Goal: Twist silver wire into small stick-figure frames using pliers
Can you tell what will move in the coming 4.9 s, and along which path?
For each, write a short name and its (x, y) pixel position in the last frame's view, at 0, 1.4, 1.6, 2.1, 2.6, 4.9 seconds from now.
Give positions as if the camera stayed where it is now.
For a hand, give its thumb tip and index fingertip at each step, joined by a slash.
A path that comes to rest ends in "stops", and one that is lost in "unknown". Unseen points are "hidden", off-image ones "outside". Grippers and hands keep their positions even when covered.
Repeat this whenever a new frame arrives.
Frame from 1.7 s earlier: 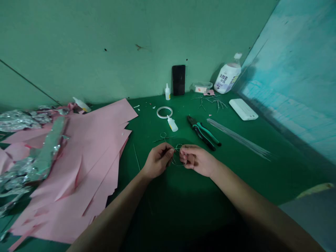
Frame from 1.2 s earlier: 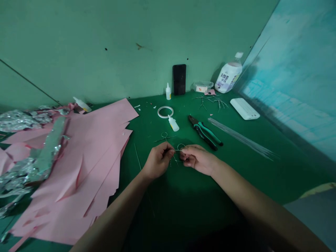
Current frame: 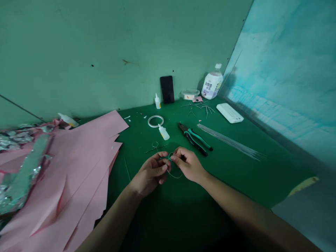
straight silver wire strand: (128, 170) (128, 170) (128, 170) (128, 170) (128, 170) (124, 217)
left hand: (168, 166)/(167, 155) (166, 164)/(159, 160) (168, 168)/(158, 162) (166, 160)/(168, 155) (168, 163)/(170, 163) (124, 200)/(127, 185)
right hand: (170, 156)/(177, 162) (173, 159)/(176, 165) (173, 159)/(177, 166) (174, 160)/(180, 167) (177, 165)/(182, 170) unknown

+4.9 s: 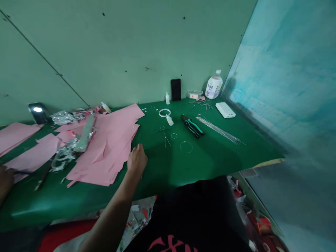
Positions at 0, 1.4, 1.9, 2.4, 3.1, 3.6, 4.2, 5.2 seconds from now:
large silver wire ring: (186, 147) (186, 147) (187, 145) (188, 117) (169, 98) (171, 97) stops
straight silver wire strand: (141, 154) (172, 150) (217, 125) (190, 101) (170, 85) (179, 85) (178, 89) (178, 88)
left hand: (140, 154)/(142, 147) (168, 159)/(168, 153) (183, 142)/(187, 138) (184, 117)/(184, 113) (168, 93)/(170, 100) (165, 93)/(168, 99) (171, 97)/(172, 101) (169, 95)/(172, 95)

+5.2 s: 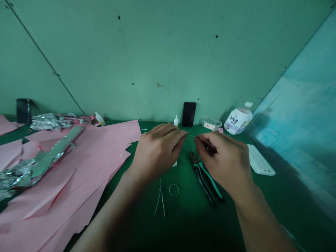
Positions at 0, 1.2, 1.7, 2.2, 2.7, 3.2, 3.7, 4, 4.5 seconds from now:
green-and-black pliers: (206, 179) (206, 179) (206, 179) (203, 174) (204, 176) (200, 193) (194, 198) (190, 208) (180, 213)
large silver wire ring: (189, 148) (202, 201) (132, 234) outside stops
straight silver wire strand: (207, 143) (217, 150) (213, 211) (179, 223) (174, 226) (165, 222) (163, 213) (164, 220) (160, 213)
left hand: (183, 138)/(187, 136) (174, 157)/(180, 159) (134, 210)/(133, 201) (182, 251)/(185, 235) (178, 249)/(183, 241) (163, 246)/(170, 232) (165, 226)/(173, 214) (168, 228)/(176, 220) (156, 235)/(164, 231)
right hand: (199, 141)/(197, 145) (193, 173)/(192, 175) (204, 179)/(201, 193) (196, 197)/(203, 189) (209, 182)/(208, 187) (217, 227)/(206, 220) (216, 251)/(184, 217) outside/(182, 225) (203, 251)/(175, 233)

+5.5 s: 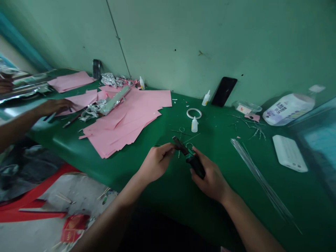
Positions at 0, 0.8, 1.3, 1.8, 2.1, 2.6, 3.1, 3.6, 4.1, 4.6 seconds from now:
green-and-black pliers: (190, 156) (191, 155) (192, 154) (200, 152) (201, 153) (200, 156) (199, 158) (207, 146) (235, 137) (231, 137)
straight silver wire strand: (177, 148) (179, 146) (183, 143) (189, 143) (192, 145) (189, 148) (195, 147) (201, 159) hidden hidden
left hand: (173, 150)/(178, 153) (177, 150)/(181, 154) (177, 147)/(181, 150) (186, 148)/(190, 150) (190, 151)/(193, 152) (188, 149)/(189, 148) (194, 144)/(195, 147) (203, 164)/(208, 166) (188, 153)/(188, 155) (197, 167)/(197, 170)
right hand: (192, 169)/(191, 148) (196, 171)/(192, 146) (189, 165)/(188, 159) (196, 160)/(197, 156) (203, 162)/(200, 154) (200, 165)/(199, 162) (209, 159)/(204, 153) (211, 154)/(209, 149) (231, 144)/(233, 141) (227, 144)/(230, 141)

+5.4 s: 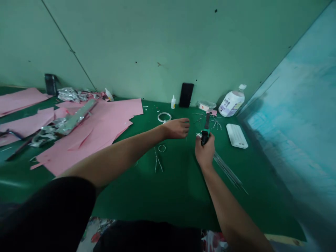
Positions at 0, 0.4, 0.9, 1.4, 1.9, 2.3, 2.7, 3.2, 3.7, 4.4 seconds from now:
green-and-black pliers: (206, 130) (191, 138) (188, 140) stops
large silver wire ring: (134, 160) (134, 160) (134, 160) (131, 165) (163, 113) (162, 105) (167, 111) (169, 107) (168, 99) (168, 101)
straight silver wire strand: hidden (154, 149) (132, 171) (144, 157) (157, 98) (168, 97) (171, 101) (173, 98) (167, 93) (165, 99)
left hand: (186, 130)/(184, 136) (155, 151)/(156, 152) (137, 177)/(140, 178) (128, 156)/(129, 158) (156, 99)/(157, 103) (156, 97)/(158, 98) (161, 99)/(160, 110) (161, 98)/(157, 105) (162, 97)/(163, 101) (162, 99)/(161, 105)
right hand: (199, 136)/(206, 131) (189, 146)/(192, 139) (134, 171)/(129, 173) (150, 149)/(146, 155) (157, 98)/(157, 99) (167, 99)/(169, 99) (171, 100)/(172, 101) (172, 99)/(175, 96) (168, 101)/(165, 100) (165, 103)/(168, 100)

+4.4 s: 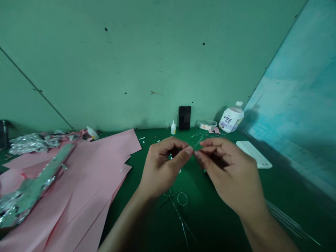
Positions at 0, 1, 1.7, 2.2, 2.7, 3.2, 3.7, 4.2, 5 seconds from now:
large silver wire ring: (195, 145) (197, 150) (195, 156) (194, 157) (193, 163) (193, 158) (196, 160) (191, 156) (188, 155)
straight silver wire strand: (195, 146) (196, 152) (195, 144) (200, 141) (193, 150) (194, 148) (197, 148) (191, 148) (188, 153)
left hand: (192, 148)/(191, 155) (192, 155)/(193, 163) (191, 155)/(196, 157) (194, 154)/(194, 161) (191, 150)/(187, 160) (191, 149)/(192, 152) (194, 150)/(195, 152) (187, 147)/(189, 152) (183, 151)/(186, 155)
right hand: (198, 153)/(199, 146) (201, 154)/(202, 166) (197, 149)/(191, 142) (200, 150)/(193, 151) (198, 152)/(191, 152) (197, 148)/(194, 147) (199, 148)/(198, 148) (196, 150)/(191, 149) (185, 161)/(187, 161)

